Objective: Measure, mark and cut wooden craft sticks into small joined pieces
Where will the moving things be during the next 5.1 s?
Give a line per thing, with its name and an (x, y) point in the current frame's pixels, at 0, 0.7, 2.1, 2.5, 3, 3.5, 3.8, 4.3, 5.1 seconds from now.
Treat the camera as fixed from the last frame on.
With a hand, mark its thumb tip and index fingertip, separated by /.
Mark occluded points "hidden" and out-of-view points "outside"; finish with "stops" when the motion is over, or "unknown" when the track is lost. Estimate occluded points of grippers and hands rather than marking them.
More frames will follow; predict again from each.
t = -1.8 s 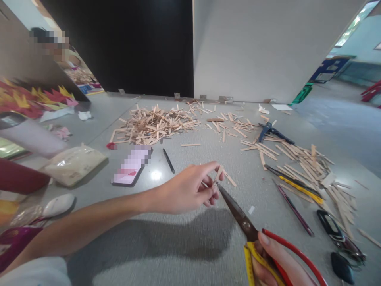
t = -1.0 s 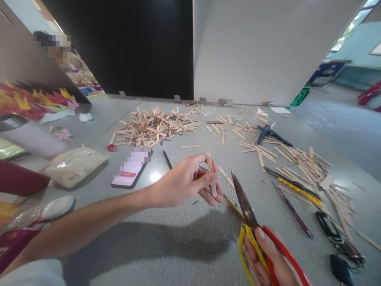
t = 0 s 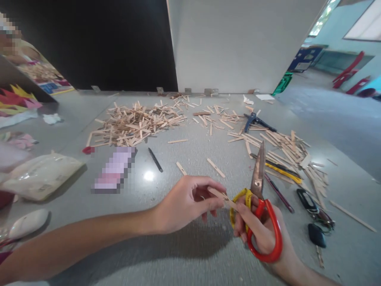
red and yellow handled scissors: (256, 200) (258, 196) (243, 202) (244, 198) (243, 199) (245, 197) (246, 197) (248, 201) (252, 190)
notched wooden craft stick: (222, 197) (228, 201) (224, 209) (225, 205) (225, 205) (226, 202) (225, 202) (224, 205) (228, 201)
left hand: (230, 204)/(227, 199) (222, 198)/(226, 201) (201, 216)/(215, 213) (206, 202)/(215, 202) (207, 208)/(220, 205) (206, 200)/(217, 203) (214, 193)/(220, 192) (218, 200)/(222, 206) (223, 191)/(219, 198)
right hand: (235, 199)/(233, 216) (235, 195)/(240, 222) (222, 206)/(228, 215) (226, 198)/(232, 221) (225, 198)/(231, 222) (226, 198)/(231, 219) (228, 197)/(231, 216) (228, 203)/(228, 213) (235, 188)/(237, 202)

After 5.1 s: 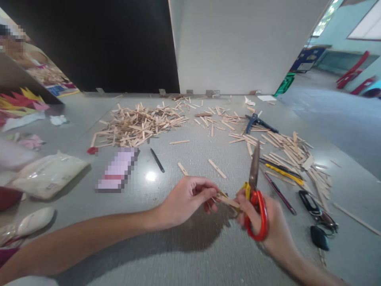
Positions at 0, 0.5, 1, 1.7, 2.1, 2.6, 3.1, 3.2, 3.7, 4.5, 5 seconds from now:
red and yellow handled scissors: (252, 191) (249, 172) (256, 178) (256, 178) (256, 178) (256, 178) (256, 178) (256, 178) (256, 178) (247, 172) (239, 177)
notched wooden craft stick: (228, 201) (225, 203) (221, 200) (212, 169) (225, 170) (224, 196) (224, 196) (224, 196) (225, 205) (215, 196) (215, 196)
notched wooden craft stick: (183, 169) (183, 169) (183, 169) (188, 157) (204, 157) (220, 173) (222, 174) (221, 175) (218, 193) (213, 166) (215, 169)
notched wooden craft stick: (217, 168) (217, 168) (217, 168) (221, 167) (250, 173) (250, 191) (254, 193) (253, 193) (237, 198) (243, 165) (221, 163)
left hand: (224, 191)/(219, 199) (226, 190)/(215, 198) (195, 177)/(205, 172) (183, 163)/(185, 165) (205, 172)/(208, 163) (208, 190)/(217, 178) (205, 190)/(217, 179) (204, 188)/(215, 177) (220, 192)/(219, 203) (206, 174)/(209, 176) (207, 173)/(205, 180)
right hand: (236, 189)/(237, 202) (245, 186)/(240, 183) (226, 206)/(218, 206) (222, 174)/(221, 180) (228, 178)/(233, 185) (228, 201)/(238, 207) (227, 202)/(241, 208) (226, 201)/(239, 206) (215, 200)/(222, 206) (250, 180)/(247, 177) (239, 188)/(244, 187)

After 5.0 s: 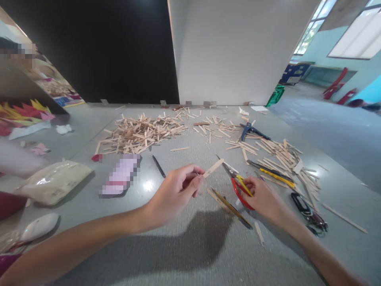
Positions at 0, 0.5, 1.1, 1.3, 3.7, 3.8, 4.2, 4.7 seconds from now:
red and yellow handled scissors: (237, 181) (239, 206) (236, 222) (235, 223) hidden (231, 221) stops
notched wooden craft stick: (213, 168) (215, 168) (228, 190) (229, 191) (228, 195) (228, 195) (227, 194) (225, 187)
left hand: (207, 175)/(205, 183) (207, 177)/(208, 193) (214, 198)/(212, 219) (214, 199)/(214, 220) (216, 202)/(216, 220) (215, 202)/(216, 220) (215, 200)/(217, 217) (213, 194)/(212, 212)
right hand: (237, 192)/(241, 191) (251, 213)/(222, 221) (253, 256)/(214, 227) (250, 253)/(216, 229) unknown

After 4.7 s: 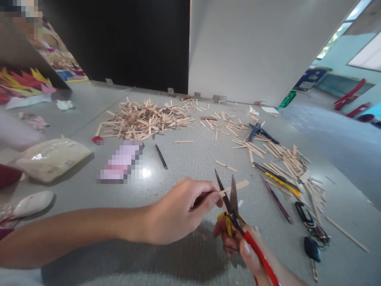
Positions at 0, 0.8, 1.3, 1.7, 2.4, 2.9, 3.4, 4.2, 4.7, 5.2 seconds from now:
red and yellow handled scissors: (237, 222) (237, 223) (235, 221) (246, 201) (258, 179) (252, 181) (255, 180) stops
notched wooden craft stick: hidden hidden hidden hidden (220, 203) (220, 203) (220, 203) (219, 201) (229, 188) (224, 188)
notched wooden craft stick: (235, 188) (237, 194) (235, 193) (232, 188) (222, 166) (244, 194) (244, 192) (245, 188) stops
notched wooden craft stick: (226, 166) (226, 166) (226, 166) (226, 166) (226, 166) (226, 166) (229, 167) (217, 166) (216, 163) (213, 178)
left hand: (220, 194)/(215, 212) (221, 199)/(217, 218) (219, 198)/(215, 216) (219, 192)/(213, 209) (210, 171)/(209, 184) (223, 191)/(222, 203) (221, 165)/(223, 169) (212, 174)/(214, 174) (209, 172)/(215, 168) (211, 186)/(210, 190)
right hand: (238, 239)/(214, 239) (237, 234)/(216, 242) (229, 229)/(218, 245) unknown

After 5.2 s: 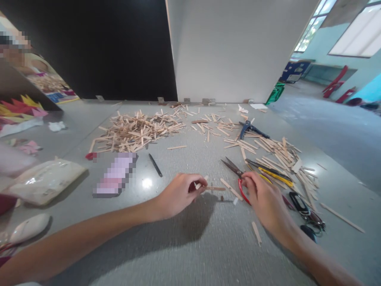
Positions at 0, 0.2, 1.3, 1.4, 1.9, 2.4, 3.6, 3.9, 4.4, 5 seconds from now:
notched wooden craft stick: (214, 188) (212, 192) (217, 187) (217, 188) (215, 183) (216, 176) (215, 192) (205, 174) (206, 175) (207, 190)
notched wooden craft stick: (231, 189) (231, 189) (224, 181) (225, 182) (227, 178) (232, 196) (224, 204) (215, 184) (209, 189) (206, 203)
notched wooden craft stick: (204, 180) (205, 182) (201, 175) (201, 175) (201, 175) (201, 175) (201, 175) (210, 183) (223, 194) (217, 189)
left hand: (205, 188)/(205, 192) (202, 191)/(208, 183) (211, 192)/(205, 197) (212, 193)/(205, 198) (210, 184)/(204, 193) (206, 195)/(214, 177) (219, 201)/(217, 206) (207, 183)/(207, 190) (206, 180)/(209, 189) (202, 189)/(211, 200)
right hand: (245, 179)/(239, 184) (241, 185)/(240, 189) (236, 190)/(231, 192) (235, 191)/(230, 193) (243, 188)/(236, 191) (233, 195)/(230, 203) (229, 197)/(219, 204) (223, 195)/(208, 190) (225, 190)/(218, 194) (230, 189)/(231, 199)

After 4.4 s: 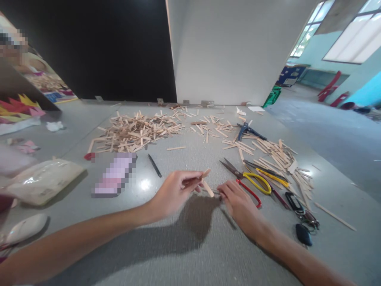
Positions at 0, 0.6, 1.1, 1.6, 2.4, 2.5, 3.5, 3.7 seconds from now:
notched wooden craft stick: (205, 174) (207, 189) (209, 193) (214, 204) (220, 194) stops
notched wooden craft stick: (208, 188) (206, 202) (207, 207) (218, 224) (220, 199) (220, 197) (223, 207) (222, 204)
notched wooden craft stick: (221, 193) (215, 187) (217, 192) (218, 201) (215, 190) (213, 189) (209, 200) (209, 198)
left hand: (204, 180)/(207, 189) (200, 188)/(210, 200) (203, 192)/(217, 201) (208, 204)/(222, 212) (223, 204)/(216, 214) (222, 203)/(214, 215) (226, 211)/(226, 207) (227, 210)/(229, 213)
right hand: (223, 190)/(216, 193) (228, 187)/(229, 198) (227, 193)/(226, 207) (223, 199)/(224, 220) (220, 202)/(218, 217) (219, 203)/(218, 218) (218, 205)/(217, 223) (217, 203)/(214, 219)

